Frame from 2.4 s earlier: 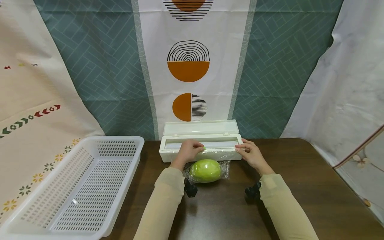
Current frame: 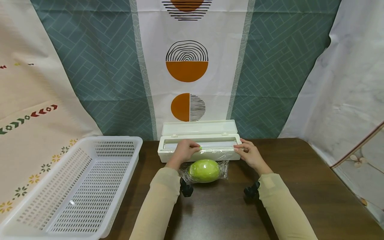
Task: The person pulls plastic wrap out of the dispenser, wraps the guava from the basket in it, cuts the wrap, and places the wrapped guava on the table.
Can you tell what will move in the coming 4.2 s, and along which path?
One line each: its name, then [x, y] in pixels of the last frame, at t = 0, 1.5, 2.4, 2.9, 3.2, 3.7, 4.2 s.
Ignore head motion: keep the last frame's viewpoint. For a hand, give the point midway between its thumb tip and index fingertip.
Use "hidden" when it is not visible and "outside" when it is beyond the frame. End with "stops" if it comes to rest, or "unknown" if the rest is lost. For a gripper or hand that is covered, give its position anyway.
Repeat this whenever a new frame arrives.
small green slide cutter: [197, 148] [187, 149] [184, 149] [182, 149] [180, 149] stops
left hand: [199, 148] [191, 147] [189, 148] [187, 148] [185, 148] [184, 148] [182, 148]

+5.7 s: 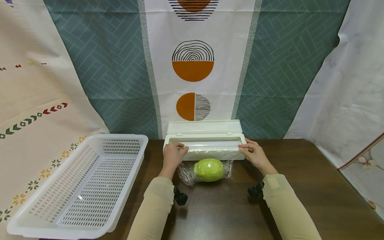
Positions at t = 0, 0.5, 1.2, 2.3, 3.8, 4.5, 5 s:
small green slide cutter: [180, 148] [179, 148] [178, 148] [176, 149] [174, 149] stops
left hand: [184, 147] [184, 147] [184, 147] [181, 147] [178, 147] stops

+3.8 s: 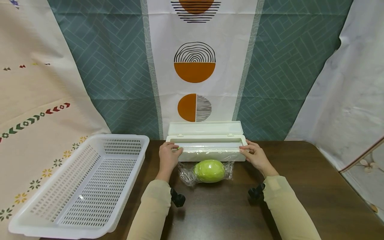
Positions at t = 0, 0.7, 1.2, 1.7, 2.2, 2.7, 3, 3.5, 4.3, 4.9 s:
small green slide cutter: [175, 149] [173, 150] [172, 149] [171, 150] [170, 150] [169, 150] [168, 150] [168, 150] [166, 149] hidden
left hand: [179, 148] [177, 148] [176, 148] [176, 149] [174, 148] [172, 148] [172, 148] [171, 148] [166, 148] [171, 148]

